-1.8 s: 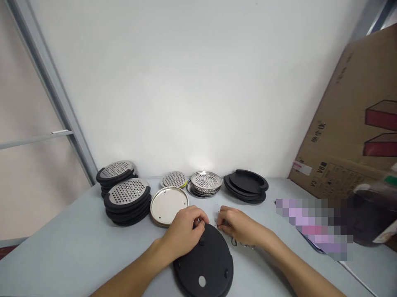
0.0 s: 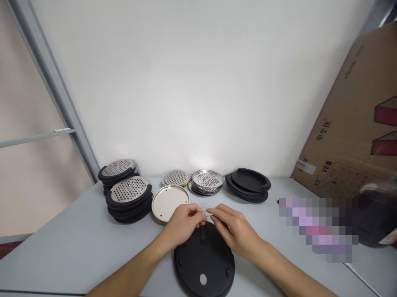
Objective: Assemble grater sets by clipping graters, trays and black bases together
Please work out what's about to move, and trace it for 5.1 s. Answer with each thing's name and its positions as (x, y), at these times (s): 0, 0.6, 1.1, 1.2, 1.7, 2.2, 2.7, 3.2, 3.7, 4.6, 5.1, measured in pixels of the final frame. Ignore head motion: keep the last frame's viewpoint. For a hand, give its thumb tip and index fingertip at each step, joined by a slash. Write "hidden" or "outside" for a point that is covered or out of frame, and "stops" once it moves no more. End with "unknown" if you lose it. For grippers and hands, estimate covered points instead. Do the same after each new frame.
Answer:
left hand: (207, 214)/(206, 223) (209, 211)/(209, 217) (209, 213)/(206, 222) (209, 214)/(207, 223) (212, 213)/(209, 221) (209, 214)/(210, 215) (207, 214)/(212, 213) (202, 208)/(205, 209) (205, 203)/(204, 215) (205, 210)/(207, 214) (206, 212)/(208, 215)
right hand: (214, 218)/(203, 213) (216, 215)/(206, 210) (216, 219)/(208, 218) (216, 219)/(209, 222) (218, 218)/(210, 213) (216, 216)/(213, 225) (215, 215)/(214, 226) (213, 215)/(210, 225) (213, 212)/(207, 214) (213, 214)/(208, 213) (210, 215)/(208, 217)

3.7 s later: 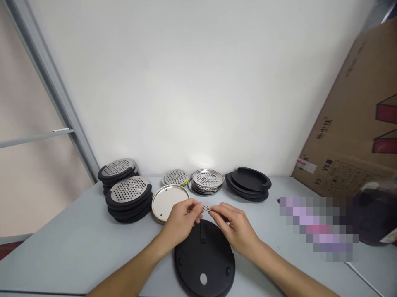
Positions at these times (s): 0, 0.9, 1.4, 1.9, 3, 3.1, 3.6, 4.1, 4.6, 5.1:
small metal wire clip: (207, 209) (209, 213) (208, 213) (203, 217) (202, 224) stops
left hand: (204, 203)/(203, 215) (205, 209)/(207, 214) (206, 211)/(208, 215) (198, 216)/(200, 220) (196, 223)/(199, 226) stops
right hand: (212, 212)/(207, 214) (212, 213)/(208, 213) (209, 215)/(208, 216) (208, 219)/(204, 219) (212, 227)/(208, 232) (212, 227)/(208, 234) (211, 227)/(203, 230) (211, 227)/(205, 234) (211, 227)/(201, 228) (211, 228)/(206, 233)

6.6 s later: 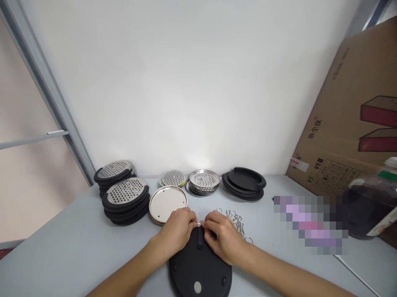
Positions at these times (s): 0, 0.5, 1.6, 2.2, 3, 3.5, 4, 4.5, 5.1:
black base with steel grater: (200, 264) (200, 265) (199, 264) (200, 264) (202, 264) (204, 255) (200, 250) (183, 247) (199, 250)
small metal wire clip: (199, 224) (200, 225) (202, 225) (205, 219) (204, 213) (200, 207) (195, 207) (186, 199) (193, 204)
left hand: (194, 222)/(197, 230) (195, 223)/(198, 231) (196, 222)/(200, 233) (205, 220)/(207, 225) (207, 217)/(206, 224) (203, 204)/(204, 215) (194, 195)/(197, 205) (189, 188)/(190, 198) (197, 198)/(201, 200)
right hand: (207, 228)/(203, 234) (208, 230)/(204, 237) (211, 228)/(206, 230) (205, 212)/(204, 210) (205, 202)/(203, 208) (202, 220)/(194, 212) (204, 209)/(192, 210) (198, 225)/(198, 234) (205, 220)/(197, 216)

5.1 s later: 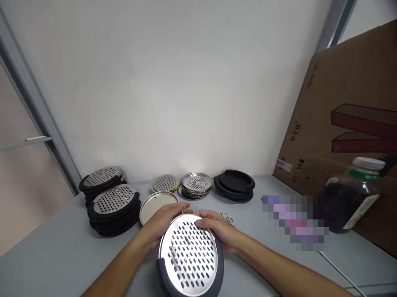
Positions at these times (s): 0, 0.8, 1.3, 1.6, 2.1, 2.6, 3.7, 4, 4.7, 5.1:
black base with steel grater: (190, 257) (192, 241) (194, 239) (195, 228) (194, 231) (196, 229) (200, 225) (200, 226) (200, 227) (199, 224)
left hand: (187, 203)/(193, 205) (188, 207)/(193, 200) (186, 201)/(189, 197) (186, 201)/(189, 202) (190, 207)/(189, 208) (187, 202)/(189, 202) (192, 213)/(193, 204) (192, 213)/(192, 203) (192, 213)/(193, 202) (191, 210)/(191, 202)
right hand: (195, 225)/(188, 221) (200, 212)/(194, 199) (202, 211)/(196, 202) (207, 202)/(202, 193) (206, 204)/(197, 207) (207, 201)/(203, 210) (207, 202)/(202, 196) (207, 203)/(203, 196) (207, 205)/(204, 194) (209, 200)/(204, 191)

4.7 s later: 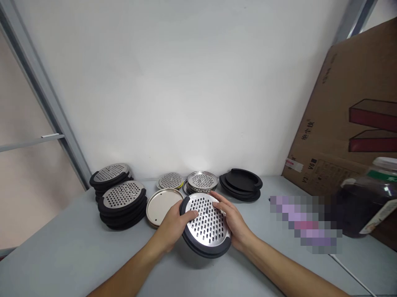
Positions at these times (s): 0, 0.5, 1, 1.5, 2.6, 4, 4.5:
black base with steel grater: (206, 224) (205, 221) (144, 176) hidden hidden (120, 191) (120, 191)
left hand: (198, 211)/(199, 200) (197, 208)/(197, 199) (131, 171)/(130, 172) unknown
right hand: (213, 203)/(210, 192) (215, 198)/(210, 189) (214, 196)/(208, 193) (211, 200)/(204, 199) (205, 207)/(199, 208) (197, 235)/(198, 241) (194, 225)/(200, 238)

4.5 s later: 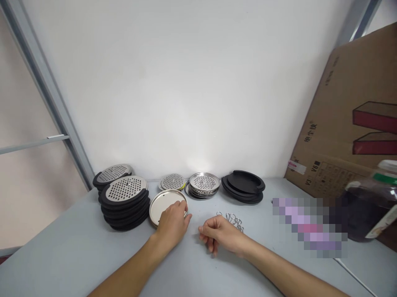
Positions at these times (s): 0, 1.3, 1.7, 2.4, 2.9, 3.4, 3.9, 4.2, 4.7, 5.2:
round silver tray: (168, 208) (201, 227) (205, 249) (205, 249) (205, 249) (204, 249) (201, 247) stops
perforated steel disc: (172, 181) (172, 181) (172, 181) (172, 181) (172, 181) (172, 181) (172, 181) (173, 182) (171, 178) (172, 163)
left hand: (188, 215)/(187, 212) (207, 250)/(208, 253) (212, 281)/(210, 279) (210, 247)/(205, 248) (182, 209)/(186, 213) (178, 205)/(182, 205) (181, 189)/(179, 188) (181, 188)/(179, 186) (177, 177)/(177, 179) (171, 160)/(171, 162)
right hand: (197, 227)/(203, 240) (217, 205)/(216, 210) (220, 215)/(214, 214) (216, 216)/(212, 220) (215, 218)/(211, 222) (219, 226)/(208, 218) (218, 228)/(210, 225) (218, 227)/(211, 225) (218, 228)/(211, 224) (216, 224)/(209, 218)

